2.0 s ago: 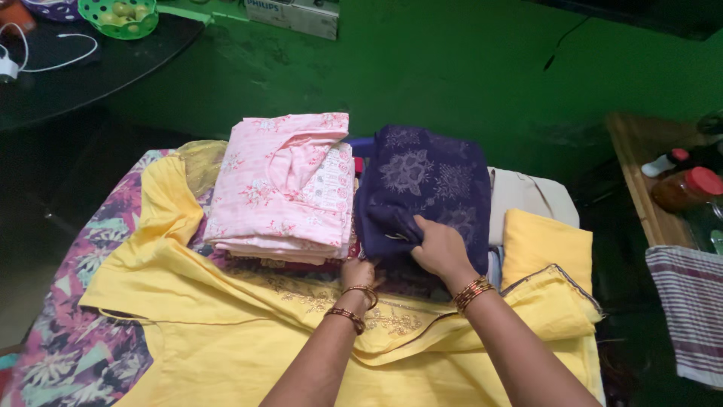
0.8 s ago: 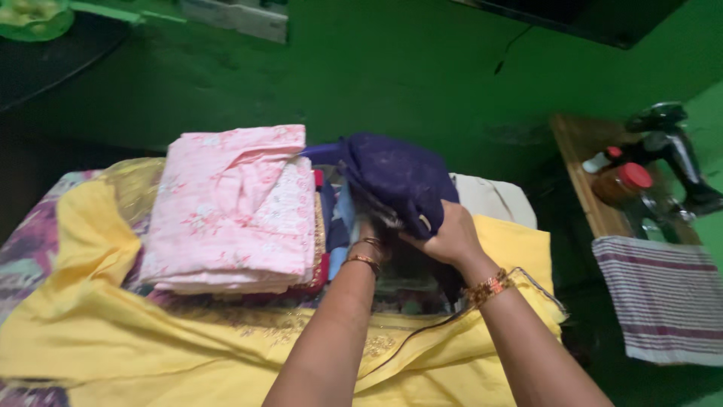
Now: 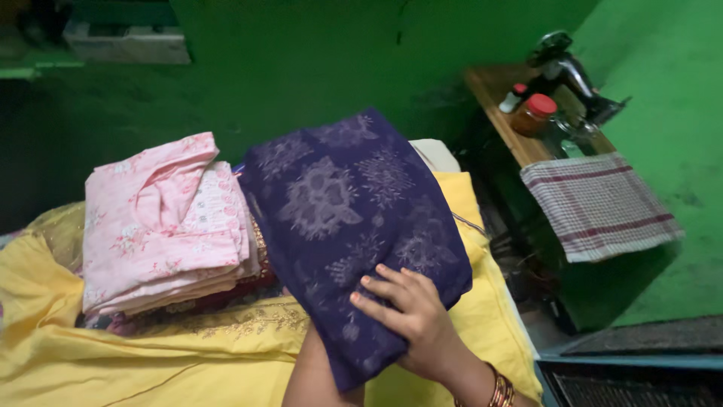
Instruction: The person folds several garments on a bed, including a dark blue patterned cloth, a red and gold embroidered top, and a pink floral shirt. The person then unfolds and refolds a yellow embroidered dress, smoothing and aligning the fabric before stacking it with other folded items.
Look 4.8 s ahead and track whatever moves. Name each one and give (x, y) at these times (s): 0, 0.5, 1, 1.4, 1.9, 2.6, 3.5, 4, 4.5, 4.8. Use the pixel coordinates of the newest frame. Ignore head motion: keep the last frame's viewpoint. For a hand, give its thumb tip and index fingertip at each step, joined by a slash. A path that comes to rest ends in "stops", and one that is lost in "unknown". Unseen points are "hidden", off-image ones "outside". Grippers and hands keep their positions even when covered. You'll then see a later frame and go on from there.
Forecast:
dark blue patterned cloth: (352, 232) (428, 267) (533, 308) (582, 239) (639, 207) (622, 203) (611, 205) (607, 196) stops
left hand: (342, 215)/(363, 216) (417, 263)/(443, 260) (524, 297)/(553, 288) (585, 231)/(614, 226) (584, 162)/(605, 156) (555, 192)/(558, 197) (578, 191)/(548, 174) (646, 200)/(626, 175) (640, 204)/(627, 178) (598, 209)/(590, 187)
right hand: (370, 345)/(354, 299) (552, 377)/(593, 336) outside/(655, 360) (699, 314)/(653, 304) (716, 216)/(692, 217) (690, 180)/(671, 173) (662, 181)/(667, 159) (640, 172)/(644, 164) (637, 185)/(649, 171) (634, 187)/(648, 172)

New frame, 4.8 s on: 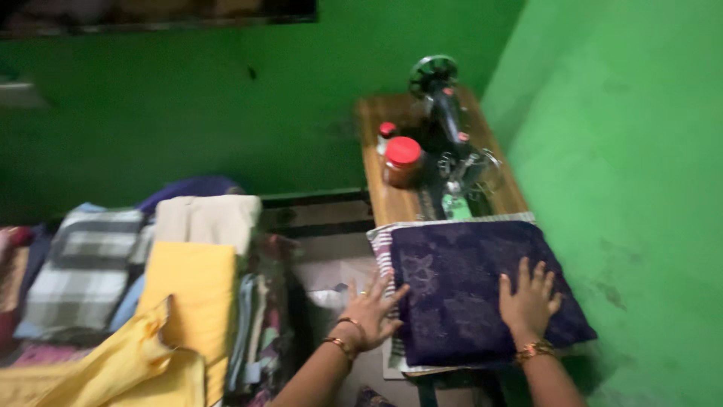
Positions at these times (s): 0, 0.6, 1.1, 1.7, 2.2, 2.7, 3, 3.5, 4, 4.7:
pink floral shirt stack: outside outside outside outside outside outside outside outside outside (37, 292)
left hand: (399, 324)/(405, 288) (60, 403)/(35, 367) outside outside outside outside outside outside outside outside
right hand: (503, 277)/(527, 258) (338, 273)/(361, 252) (6, 363)/(31, 317) outside outside outside outside outside outside outside

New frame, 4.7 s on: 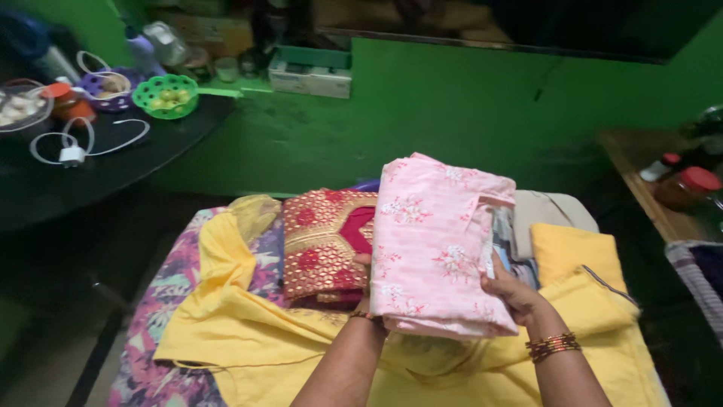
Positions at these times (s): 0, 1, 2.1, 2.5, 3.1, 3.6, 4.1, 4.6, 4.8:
pink floral shirt stack: (441, 245) (478, 232) (468, 222) stops
red and gold embroidered top: (330, 245) (330, 245) (342, 245) (348, 241) (319, 289) (347, 295) (505, 341) (671, 362) outside
left hand: (378, 236)/(419, 232) (404, 227)/(402, 219) (266, 260)/(276, 273) (269, 261)/(284, 250) (304, 256)/(326, 246) (341, 282)/(366, 270) (533, 357)/(561, 350) outside outside
right hand: (479, 280)/(485, 247) (507, 243)/(543, 222) (294, 296)/(290, 257) (314, 268)/(308, 248) (261, 364)/(271, 314) (453, 280)/(426, 282) outside/(651, 389) outside outside

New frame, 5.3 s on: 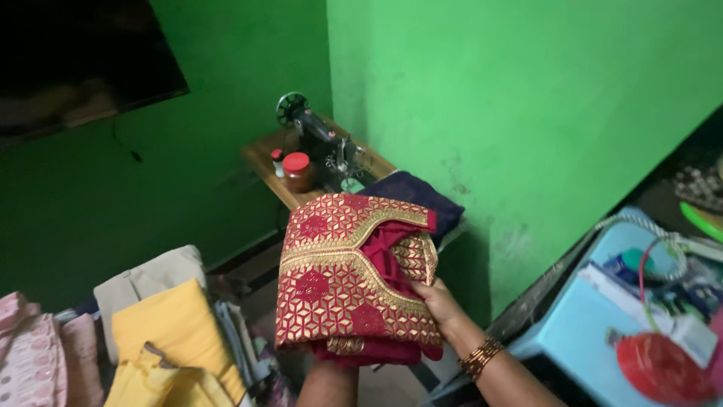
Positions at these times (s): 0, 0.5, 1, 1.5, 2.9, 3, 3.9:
red and gold embroidered top: (357, 277) (383, 226) (402, 234) (406, 228) (382, 221) stops
left hand: (334, 258)/(359, 248) (350, 206)/(371, 198) (356, 217)/(371, 215) (357, 196)/(343, 185) (319, 220)/(307, 199) (287, 240)/(271, 219) outside
right hand: (407, 278)/(399, 271) (426, 212)/(417, 207) (427, 201)/(421, 199) (428, 186)/(435, 179) (365, 192)/(365, 182) (349, 198)/(348, 188) outside/(11, 360)

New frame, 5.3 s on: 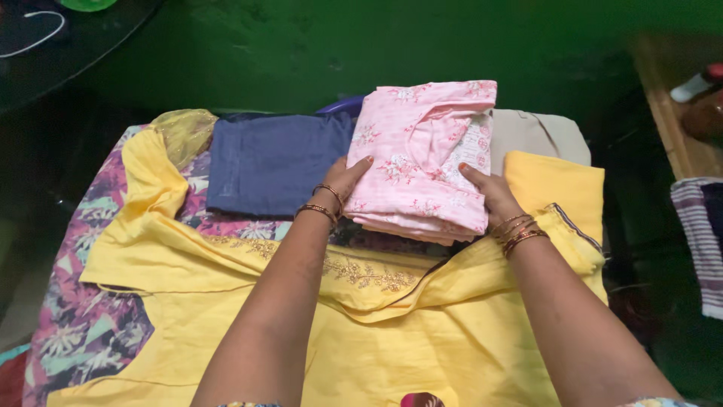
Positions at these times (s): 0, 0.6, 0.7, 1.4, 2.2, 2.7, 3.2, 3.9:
pink floral shirt stack: (423, 161) (467, 157) (483, 159) outside outside outside outside outside
left hand: (370, 160)/(363, 159) (412, 162)/(392, 142) (427, 163)/(404, 141) outside outside outside outside outside
right hand: (462, 165)/(455, 166) (524, 176)/(514, 153) (544, 178)/(533, 154) outside outside outside outside outside

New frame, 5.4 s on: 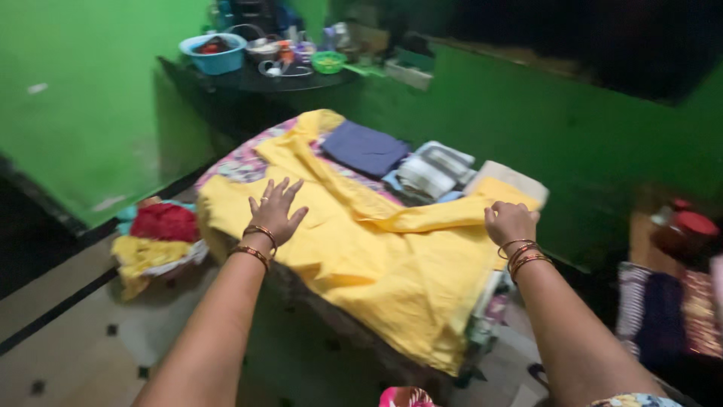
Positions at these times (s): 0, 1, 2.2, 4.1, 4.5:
yellow embroidered dress: (361, 249) (361, 249) (361, 249) (380, 297) (371, 271)
left hand: (306, 211)/(300, 181) (208, 212)/(203, 188) (275, 161)/(279, 144) (295, 106)/(296, 104) (298, 116)/(287, 108)
right hand: (488, 210)/(493, 213) (368, 206)/(376, 202) (491, 239)/(500, 235) unknown

